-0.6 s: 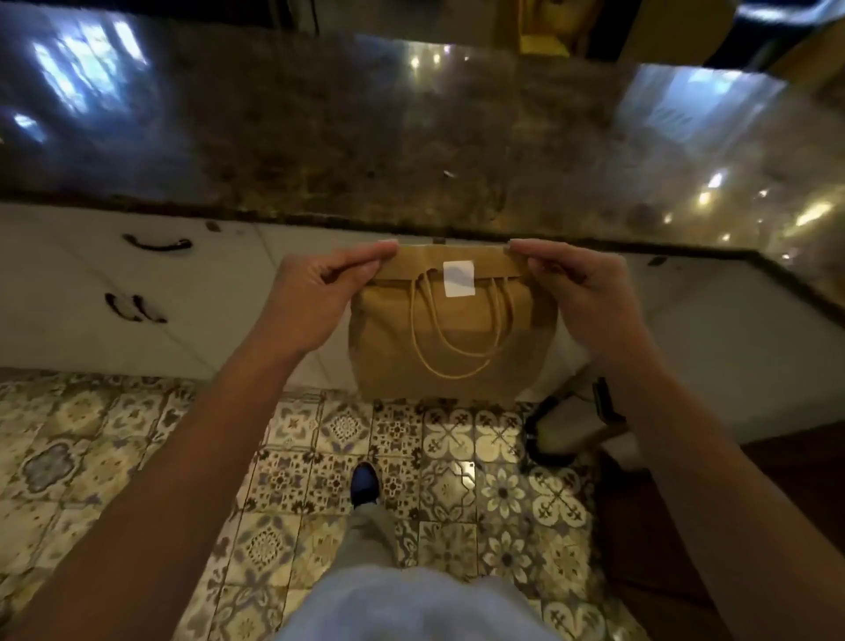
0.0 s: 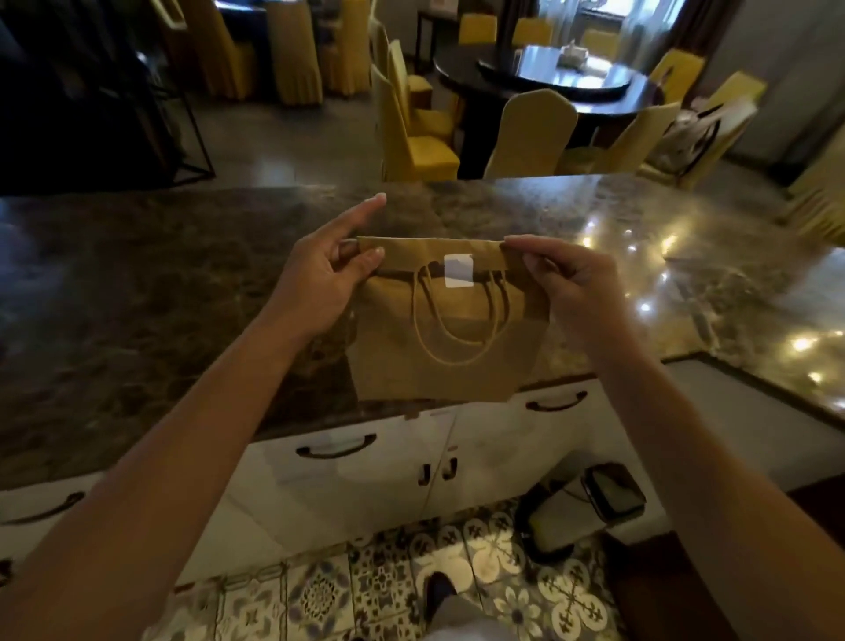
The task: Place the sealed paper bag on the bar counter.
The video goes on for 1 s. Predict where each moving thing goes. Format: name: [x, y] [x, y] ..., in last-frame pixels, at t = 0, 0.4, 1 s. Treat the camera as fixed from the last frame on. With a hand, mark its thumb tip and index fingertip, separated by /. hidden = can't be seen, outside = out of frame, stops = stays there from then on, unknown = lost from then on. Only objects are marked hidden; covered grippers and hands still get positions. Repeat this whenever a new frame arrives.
brown paper bag with white sticker: [445, 320] [451, 231] [440, 217]
left hand: [380, 251]/[383, 192] [397, 179]/[398, 128] [392, 172]/[385, 142]
right hand: [530, 252]/[512, 228] [514, 176]/[504, 162] [489, 171]/[481, 159]

